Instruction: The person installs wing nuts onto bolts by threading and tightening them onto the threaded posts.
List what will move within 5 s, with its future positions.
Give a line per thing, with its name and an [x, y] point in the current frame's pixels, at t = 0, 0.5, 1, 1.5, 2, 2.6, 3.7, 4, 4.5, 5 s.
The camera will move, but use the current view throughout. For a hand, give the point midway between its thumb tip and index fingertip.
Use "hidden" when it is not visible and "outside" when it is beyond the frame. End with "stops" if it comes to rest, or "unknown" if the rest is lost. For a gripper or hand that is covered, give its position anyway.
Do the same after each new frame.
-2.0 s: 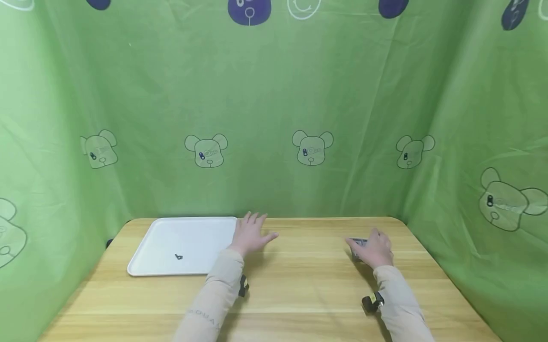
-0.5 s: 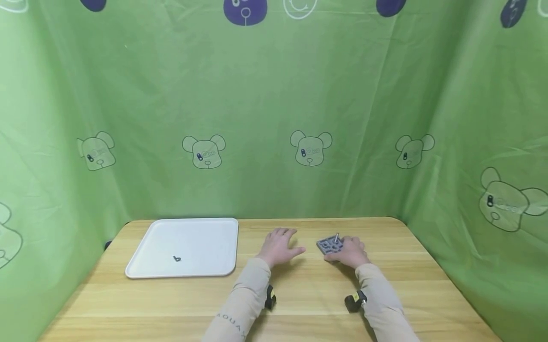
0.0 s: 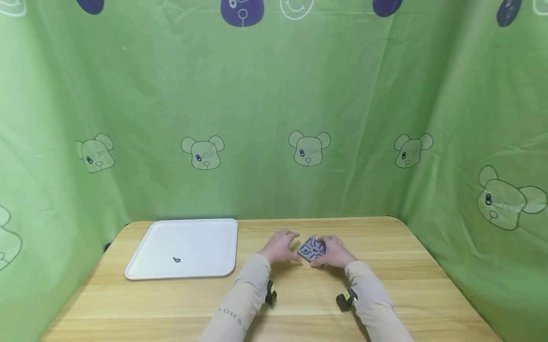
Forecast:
gray square metal plate with bolt: [312, 251] [304, 256] [296, 264] [285, 273] [273, 281] stops
left hand: [313, 245] [310, 252] [301, 260] [288, 270] [276, 279] [271, 271] [193, 236] [188, 246] [187, 256] [188, 260]
right hand: [327, 252] [319, 256] [310, 263] [298, 272] [287, 280] [293, 278] stops

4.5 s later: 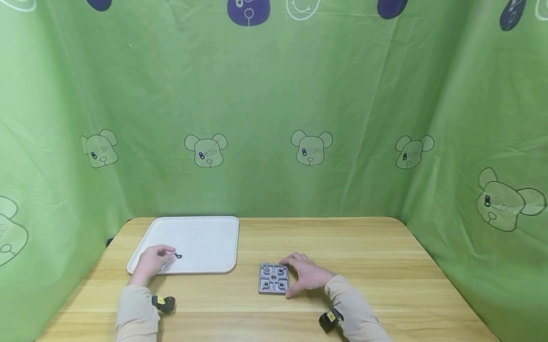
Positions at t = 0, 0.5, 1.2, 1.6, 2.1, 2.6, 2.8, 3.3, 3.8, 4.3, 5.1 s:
small black wing nut: [178, 256] [179, 257] [179, 252] [190, 241] [222, 236] [253, 247] [260, 253] [267, 262] stops
left hand: [189, 253] [190, 257] [190, 252] [200, 240] [232, 235] [262, 246] [269, 251] [277, 260] stops

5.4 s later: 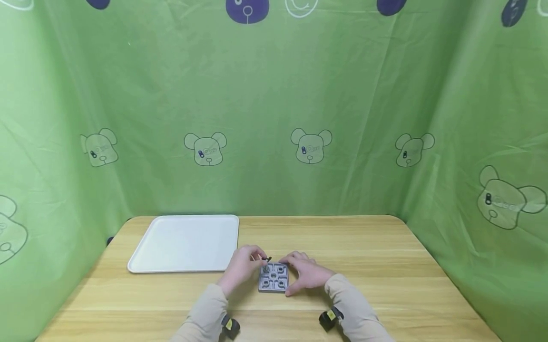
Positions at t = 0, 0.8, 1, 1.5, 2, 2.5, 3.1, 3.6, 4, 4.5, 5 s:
left hand: [280, 259] [281, 259] [281, 259] [281, 258] [282, 259] [281, 260] [282, 259] [283, 259] [282, 253] [275, 244] [275, 244]

